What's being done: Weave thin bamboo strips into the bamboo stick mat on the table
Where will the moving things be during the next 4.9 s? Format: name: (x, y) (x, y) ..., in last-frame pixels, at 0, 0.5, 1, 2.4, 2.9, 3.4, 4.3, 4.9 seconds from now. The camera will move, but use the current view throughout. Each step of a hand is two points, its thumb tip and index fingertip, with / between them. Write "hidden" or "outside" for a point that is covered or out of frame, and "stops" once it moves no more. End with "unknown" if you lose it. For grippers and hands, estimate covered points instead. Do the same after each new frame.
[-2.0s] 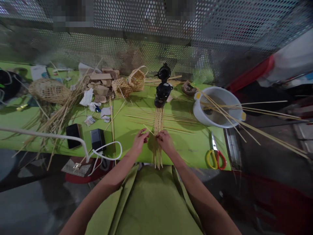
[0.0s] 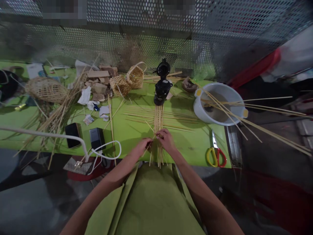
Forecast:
thin bamboo strip: (165, 140) (169, 143) (168, 141) (171, 141) (173, 140) (161, 136) (161, 138) (166, 139)

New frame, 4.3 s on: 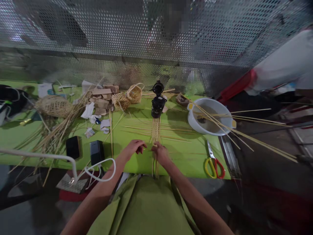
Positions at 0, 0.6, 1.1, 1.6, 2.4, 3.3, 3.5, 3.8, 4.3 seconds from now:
thin bamboo strip: (159, 149) (164, 151) (154, 148) (156, 147) (158, 143) (157, 139) stops
left hand: (144, 141)/(146, 148) (148, 152)/(150, 151) (148, 149)/(150, 151) (149, 147)/(149, 149) (149, 143)/(149, 143) (149, 140)/(151, 141) stops

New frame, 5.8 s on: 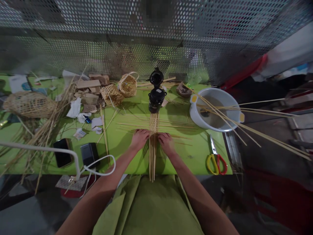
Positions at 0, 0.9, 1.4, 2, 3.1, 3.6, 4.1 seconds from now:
left hand: (148, 136)/(151, 135) (147, 136)/(151, 135) (147, 135)/(151, 136) (147, 141)/(152, 136) (152, 148)/(154, 140) (154, 149)/(156, 140) (156, 145)/(156, 134)
right hand: (159, 138)/(156, 139) (159, 137)/(155, 137) (159, 137)/(155, 138) (161, 140)/(155, 136) (157, 131)/(155, 132) (177, 160)/(177, 158) (189, 177)/(191, 180)

